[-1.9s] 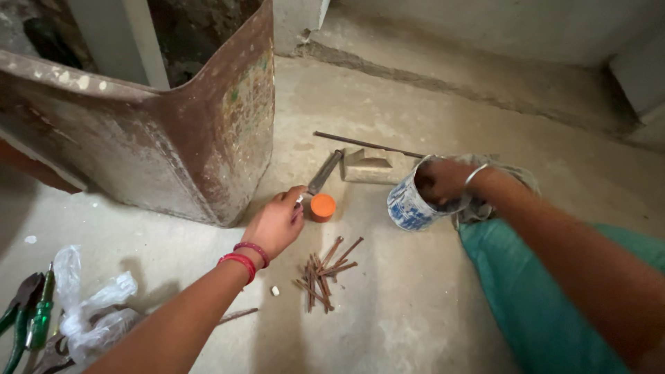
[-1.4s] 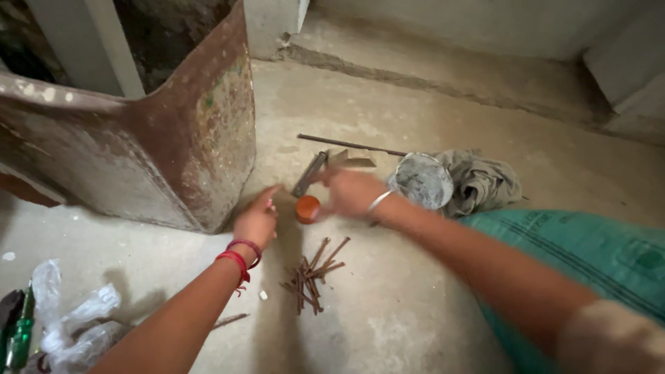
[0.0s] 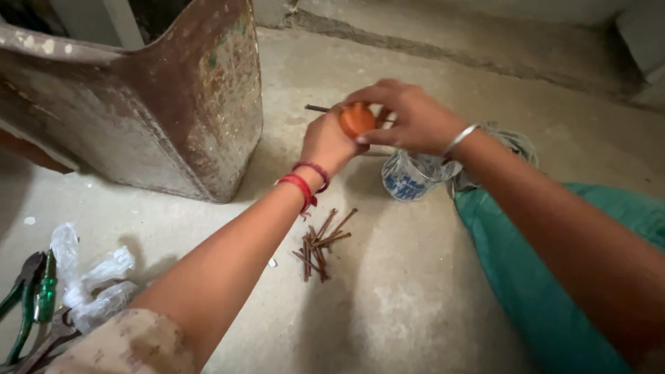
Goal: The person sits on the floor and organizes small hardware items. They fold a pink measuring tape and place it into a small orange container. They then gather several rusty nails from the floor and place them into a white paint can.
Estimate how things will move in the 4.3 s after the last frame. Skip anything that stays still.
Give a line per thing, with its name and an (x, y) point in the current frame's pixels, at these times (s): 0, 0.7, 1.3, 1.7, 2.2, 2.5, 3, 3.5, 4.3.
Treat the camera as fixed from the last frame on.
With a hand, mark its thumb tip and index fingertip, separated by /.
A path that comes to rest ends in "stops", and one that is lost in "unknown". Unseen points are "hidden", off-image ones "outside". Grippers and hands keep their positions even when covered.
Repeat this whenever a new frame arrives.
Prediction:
small orange container: (357, 121) (420, 149) hidden hidden hidden hidden hidden hidden hidden
pink measuring tape: hidden (351, 163) (345, 173) (349, 175) (347, 174) (345, 174) (345, 177) (346, 177) hidden
left hand: (368, 144)/(357, 110) (366, 176)/(357, 155) (358, 183)/(352, 167) (361, 184)/(355, 170) (359, 184)/(352, 171) (357, 185)/(352, 172) (356, 186)/(351, 173) (358, 187)/(352, 174) (343, 176)/(330, 157)
right hand: (359, 142)/(351, 105) (433, 153)/(432, 145) (420, 153)/(425, 156) (425, 158)/(426, 157) (418, 168)/(422, 168) (417, 176)/(423, 174) (419, 176)/(427, 172) (422, 169)/(422, 168) (422, 170)/(417, 163)

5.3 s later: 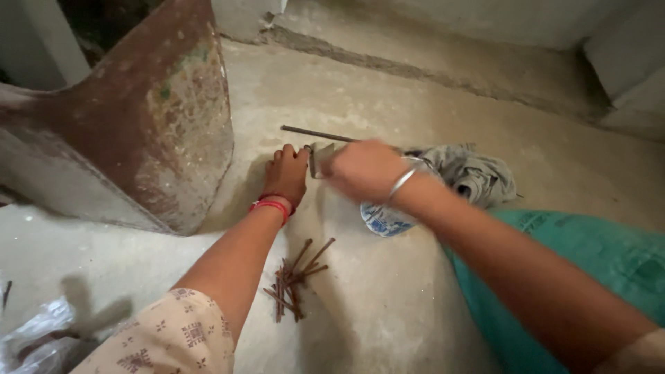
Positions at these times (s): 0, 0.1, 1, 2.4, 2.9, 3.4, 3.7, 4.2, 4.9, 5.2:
bunch of rusty nails: (293, 282) (293, 282) (293, 282) (293, 282) (293, 282) (293, 282) (293, 282) (293, 282) (305, 205) (316, 203)
left hand: (298, 169)/(305, 153) (302, 173)/(306, 153) (283, 129)/(319, 147) (298, 217)/(302, 216) (304, 255)/(301, 254) (311, 241)/(309, 238) (310, 230)/(311, 224) (300, 225)/(298, 229) (307, 198)/(312, 202) (315, 198)/(322, 199)
right hand: (332, 181)/(335, 176) (320, 212)/(322, 208) (324, 194)/(319, 191) (334, 259)/(327, 249) (353, 265)/(348, 256) (342, 245)/(334, 238) (325, 218)/(330, 232) (347, 206)/(349, 210) (318, 219)/(314, 215) (322, 217)/(320, 201)

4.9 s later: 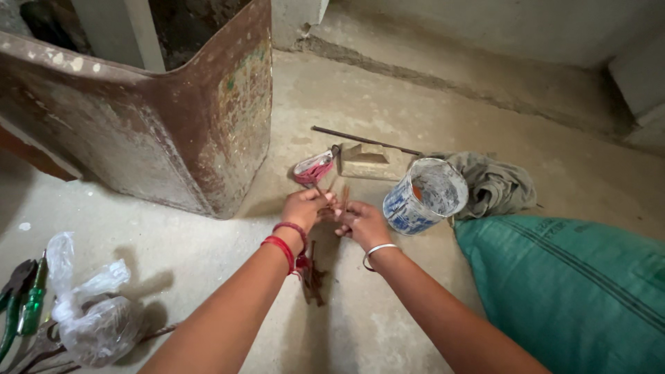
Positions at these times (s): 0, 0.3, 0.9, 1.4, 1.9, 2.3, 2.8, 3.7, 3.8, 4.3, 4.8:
bunch of rusty nails: (327, 199) (337, 199) (300, 184) (304, 187) (331, 208) (303, 199) (307, 194) (304, 194) (311, 199) (313, 204) (308, 209)
left hand: (329, 194)/(333, 198) (335, 195)/(341, 196) (300, 188)/(304, 189) (308, 192)/(312, 189) (334, 198)/(339, 204) (311, 196)/(314, 195) (315, 194)/(317, 195) (312, 190)/(313, 189) (318, 202)/(319, 198) (320, 201)/(320, 195) (312, 193)/(313, 198)
right hand: (338, 213)/(335, 210) (342, 211)/(341, 197) (311, 258)/(325, 256) (343, 237)/(343, 233) (344, 200)/(340, 185) (327, 225)/(324, 225) (339, 217)/(328, 209) (334, 245)/(327, 231) (338, 233)/(338, 216) (332, 216)/(338, 215) (329, 257)/(332, 257)

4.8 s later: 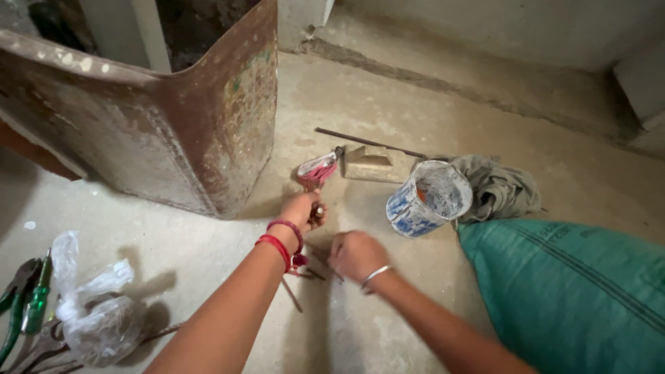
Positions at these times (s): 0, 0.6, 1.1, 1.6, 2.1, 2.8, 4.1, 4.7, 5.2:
bunch of rusty nails: (315, 208) (342, 215) (326, 203) (310, 192) (324, 207) (297, 193) (303, 201) (303, 200) (305, 206)
left hand: (318, 192)/(319, 197) (343, 212)/(351, 208) (329, 191)/(332, 196) (319, 194)/(317, 195) (326, 200)/(333, 204) (304, 191)/(305, 194) (310, 199)/(309, 199) (308, 191)/(310, 196) (311, 196)/(311, 203)
right hand: (335, 257)/(338, 256) (358, 195)/(356, 191) (337, 217)/(334, 207) (327, 260)/(337, 251) (339, 217)/(335, 206) (315, 270)/(315, 265) (315, 251)/(318, 247) (327, 218)/(324, 215) (298, 275)/(297, 268)

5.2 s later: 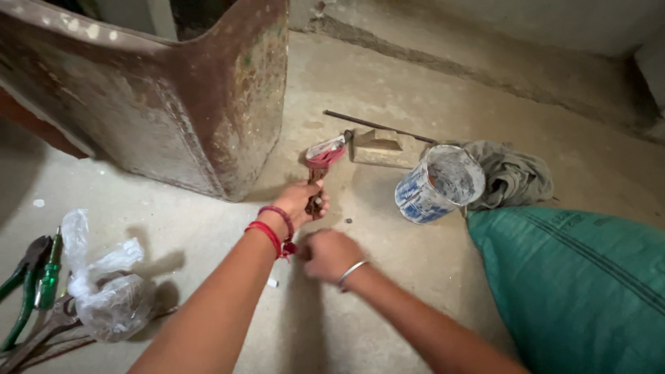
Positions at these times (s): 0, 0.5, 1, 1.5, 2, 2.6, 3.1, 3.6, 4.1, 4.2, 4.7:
bunch of rusty nails: (314, 193) (339, 190) (337, 191) (360, 181) (368, 166) hidden hidden hidden (292, 211) (303, 200) (369, 200)
grey cloth rag: (512, 177) (512, 177) (512, 177) (500, 185) (591, 164) (382, 235) (373, 245) (406, 238) (412, 247) (383, 286) (377, 299)
left hand: (319, 183)/(319, 190) (344, 179)/(347, 191) (345, 185)/(346, 192) (372, 175)/(371, 180) (378, 167)/(378, 173) (386, 246)/(395, 242) (362, 258)/(373, 255) (322, 201)/(326, 202) (282, 226)/(308, 212) (311, 207)/(304, 215) (377, 207)/(378, 211)
right hand: (306, 262)/(305, 255) (341, 219)/(335, 201) (504, 149)/(531, 124) (500, 197)/(511, 166) (618, 92)/(623, 104) (403, 241)/(403, 186) (379, 256)/(382, 201) (405, 236)/(390, 221) (446, 275)/(410, 241) (419, 293)/(387, 252) (387, 192)/(359, 184)

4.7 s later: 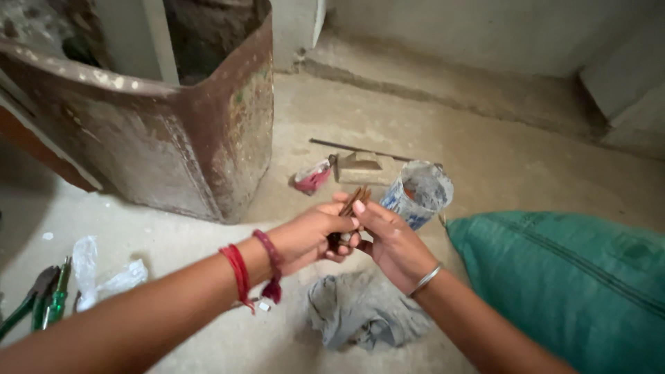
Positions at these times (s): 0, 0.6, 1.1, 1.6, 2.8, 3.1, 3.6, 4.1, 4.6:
bunch of rusty nails: (348, 216) (377, 218) (385, 243) (413, 168) (424, 206) hidden hidden hidden hidden
left hand: (356, 222)/(357, 226) (360, 237)/(380, 222) (365, 215)/(362, 186) (398, 160)/(388, 154) (402, 179)/(399, 173) (392, 181)/(386, 170) (396, 183)/(388, 176) stops
right hand: (362, 207)/(339, 203) (387, 199)/(374, 203) (371, 212)/(369, 222) (416, 148)/(408, 163) (427, 198)/(423, 193) (418, 198)/(414, 196) (411, 196)/(410, 195) (403, 187)/(407, 189) (402, 190)/(404, 189)

